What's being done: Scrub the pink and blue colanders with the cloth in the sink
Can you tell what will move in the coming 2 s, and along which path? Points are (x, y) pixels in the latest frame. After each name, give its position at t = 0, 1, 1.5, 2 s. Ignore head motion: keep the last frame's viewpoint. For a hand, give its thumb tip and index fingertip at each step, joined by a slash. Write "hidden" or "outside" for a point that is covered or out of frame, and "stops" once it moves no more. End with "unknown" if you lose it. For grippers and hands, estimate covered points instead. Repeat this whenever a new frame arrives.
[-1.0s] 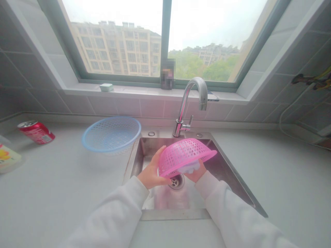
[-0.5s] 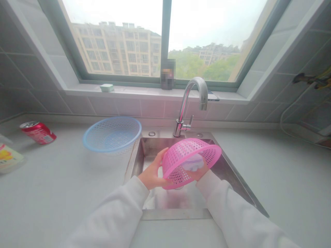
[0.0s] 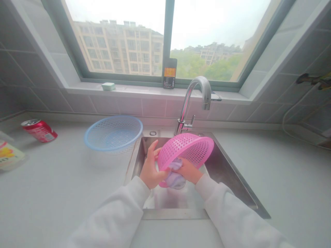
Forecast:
pink plastic colander: (185, 157) (184, 156) (186, 168) (183, 159)
left hand: (170, 169)/(158, 141) (176, 174)/(166, 146) (171, 165)/(163, 146) (172, 169)/(163, 147)

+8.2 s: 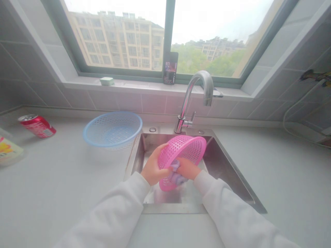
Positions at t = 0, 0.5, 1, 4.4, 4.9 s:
pale lilac cloth: hidden (184, 165) (176, 166) (192, 157) (183, 168)
left hand: (172, 168)/(168, 145) (172, 172)/(173, 148) (171, 166)/(170, 145) (176, 179)/(172, 144) (171, 171)/(169, 144)

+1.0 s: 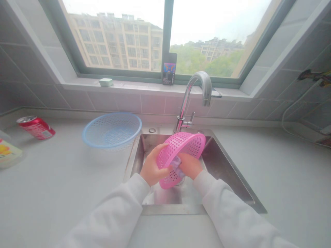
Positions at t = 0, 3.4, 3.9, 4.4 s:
pale lilac cloth: (176, 166) (192, 157) (183, 168) (174, 179)
left hand: (171, 166)/(169, 145) (176, 179)/(171, 144) (171, 171)/(169, 144) (171, 169)/(167, 144)
right hand: (178, 161)/(174, 160) (188, 146)/(195, 155) unknown

